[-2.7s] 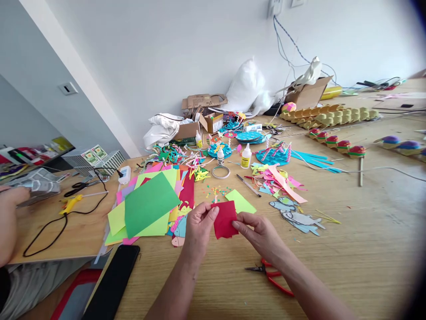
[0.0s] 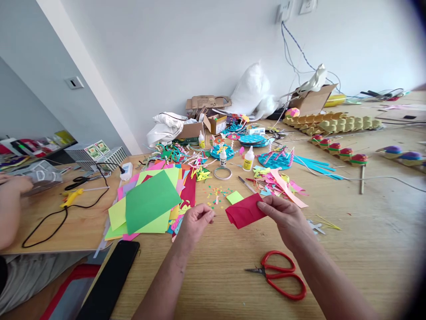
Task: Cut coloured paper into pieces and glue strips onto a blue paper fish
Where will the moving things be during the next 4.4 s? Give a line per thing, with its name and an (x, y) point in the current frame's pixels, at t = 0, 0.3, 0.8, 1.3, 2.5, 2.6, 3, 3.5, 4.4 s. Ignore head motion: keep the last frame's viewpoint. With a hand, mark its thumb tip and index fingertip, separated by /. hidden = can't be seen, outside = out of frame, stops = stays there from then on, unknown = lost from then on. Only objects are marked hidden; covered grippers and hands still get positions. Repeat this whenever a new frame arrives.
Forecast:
red paper sheet: (246, 211) (234, 215) (229, 221) (235, 228) (236, 227) (235, 226) (234, 226) (235, 228) (233, 239)
left hand: (215, 212)/(215, 218) (223, 215)/(224, 207) (233, 220)/(228, 215) (237, 224)/(233, 221) (233, 233)/(242, 216) (230, 228)/(239, 223) (240, 230)/(245, 234) (242, 232)/(245, 249) (239, 234)/(247, 246)
right hand: (256, 204)/(259, 211) (247, 208)/(250, 215) (242, 218)/(244, 224) (246, 225)/(246, 226) (238, 223)/(237, 226) (238, 222)/(235, 225) (234, 229)/(234, 227) (239, 229)/(241, 232) (237, 228)/(240, 234)

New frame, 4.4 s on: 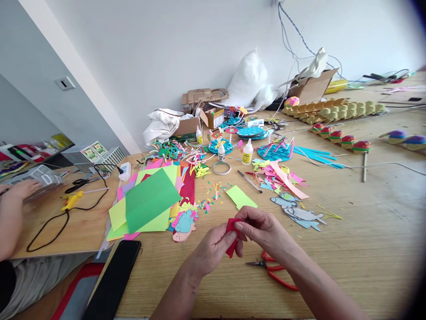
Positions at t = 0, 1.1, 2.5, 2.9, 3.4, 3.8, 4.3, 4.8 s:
red paper sheet: (232, 235) (233, 236) (232, 230) (227, 200) (230, 205) (233, 210) (233, 217) (234, 214)
left hand: (238, 230)/(246, 241) (243, 240)/(249, 250) (232, 219)/(233, 230) (224, 194)/(220, 205) (227, 196)/(221, 208) (232, 202)/(225, 213) stops
right hand: (235, 224)/(239, 230) (234, 222)/(238, 231) (229, 210)/(235, 221) (227, 198)/(230, 203) (230, 201)/(237, 210) (231, 199)/(239, 209) (231, 201)/(236, 211) (231, 201)/(234, 210)

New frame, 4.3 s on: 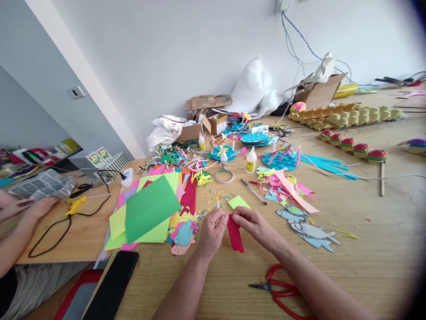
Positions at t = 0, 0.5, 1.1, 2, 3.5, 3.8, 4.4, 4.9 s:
red paper sheet: (234, 233) (235, 229) (231, 223) (229, 215) (228, 238) (226, 229) (229, 230) (231, 221)
left hand: (228, 214)/(221, 226) (230, 216)/(224, 228) (224, 213)/(220, 226) (222, 211)/(222, 224) (230, 230)/(229, 235) (225, 227)/(222, 240) (219, 231)/(227, 229) (227, 250)/(227, 256)
right hand: (231, 215)/(238, 225) (232, 215)/(235, 224) (230, 219)/(238, 230) (227, 227)/(228, 231) (227, 219)/(233, 228) (233, 223)/(235, 223) (236, 224)/(239, 243) (244, 219)/(249, 230)

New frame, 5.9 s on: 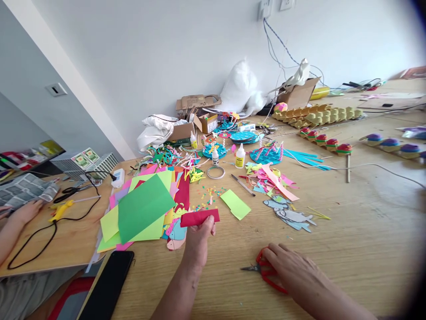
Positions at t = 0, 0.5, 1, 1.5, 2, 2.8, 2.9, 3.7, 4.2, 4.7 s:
red paper sheet: (200, 218) (205, 218) (214, 226) (205, 222) (214, 225) (217, 224) (217, 224) (219, 230) (218, 234) (218, 236)
red-handled scissors: (268, 270) (288, 248) (250, 218) (249, 259) (253, 260) (254, 257) (254, 257) (252, 258) (251, 259) (249, 260)
left hand: (212, 215)/(207, 228) (217, 216)/(214, 230) (230, 223)/(229, 232) (217, 215)/(219, 229) (227, 219)/(230, 226) (231, 220)/(233, 225) (231, 219)/(233, 225) (232, 226)/(233, 226) (231, 229)/(231, 231) (230, 231)/(232, 235)
right hand: (273, 268)/(267, 270) (265, 246)/(271, 251) (231, 220)/(240, 218) (233, 250)/(241, 261) (236, 245)/(248, 265) (238, 241)/(244, 260) (238, 242)/(244, 260) (237, 243)/(243, 261) (237, 246)/(245, 267) (236, 248)/(247, 269)

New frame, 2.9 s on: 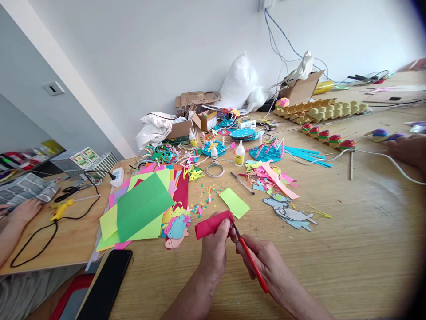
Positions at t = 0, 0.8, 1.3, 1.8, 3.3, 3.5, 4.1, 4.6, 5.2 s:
red paper sheet: (214, 224) (216, 229) (215, 233) (215, 235) (224, 240) (221, 232) (220, 229) (223, 231) (221, 237)
red-handled scissors: (250, 258) (249, 258) (247, 260) (246, 260) (250, 231) (249, 232) (258, 258) (257, 258) (257, 263)
left hand: (228, 219)/(230, 225) (229, 225)/(230, 226) (228, 228)/(228, 230) (227, 230)/(229, 235) (231, 245)/(231, 242) (230, 233)/(227, 242) (230, 227)/(232, 229) (233, 231)/(233, 233) (231, 232)/(230, 240)
right hand: (235, 242)/(241, 260) (234, 243)/(240, 261) (233, 246)/(242, 266) (232, 248)/(244, 269) (237, 240)/(240, 238) (238, 239)/(243, 238) (244, 247)/(254, 261) (243, 246)/(254, 260) (243, 249)/(255, 265)

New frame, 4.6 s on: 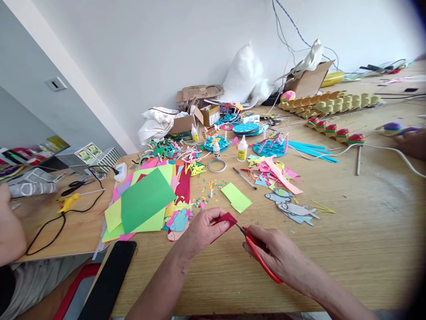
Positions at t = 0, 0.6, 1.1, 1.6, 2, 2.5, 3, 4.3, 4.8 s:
red paper sheet: (224, 224) (223, 230) (223, 230) (224, 233) (222, 236) (229, 237) (225, 227) (223, 230) (225, 232)
red-handled scissors: (258, 251) (258, 255) (257, 253) (255, 256) (254, 255) (255, 228) (253, 233) (258, 260) (258, 257)
left hand: (234, 224)/(235, 226) (232, 225)/(231, 233) (233, 225)/(232, 231) (233, 227)/(232, 236) (234, 227)/(227, 237) (238, 228)/(237, 236) (234, 230)/(232, 234) stops
right hand: (244, 239)/(255, 252) (244, 242)/(255, 257) (245, 242)/(257, 258) (244, 242)/(253, 259) (242, 242)/(251, 260) (241, 234)/(246, 233) (240, 235)/(248, 237) (245, 247)/(256, 263) (246, 244)/(255, 261)

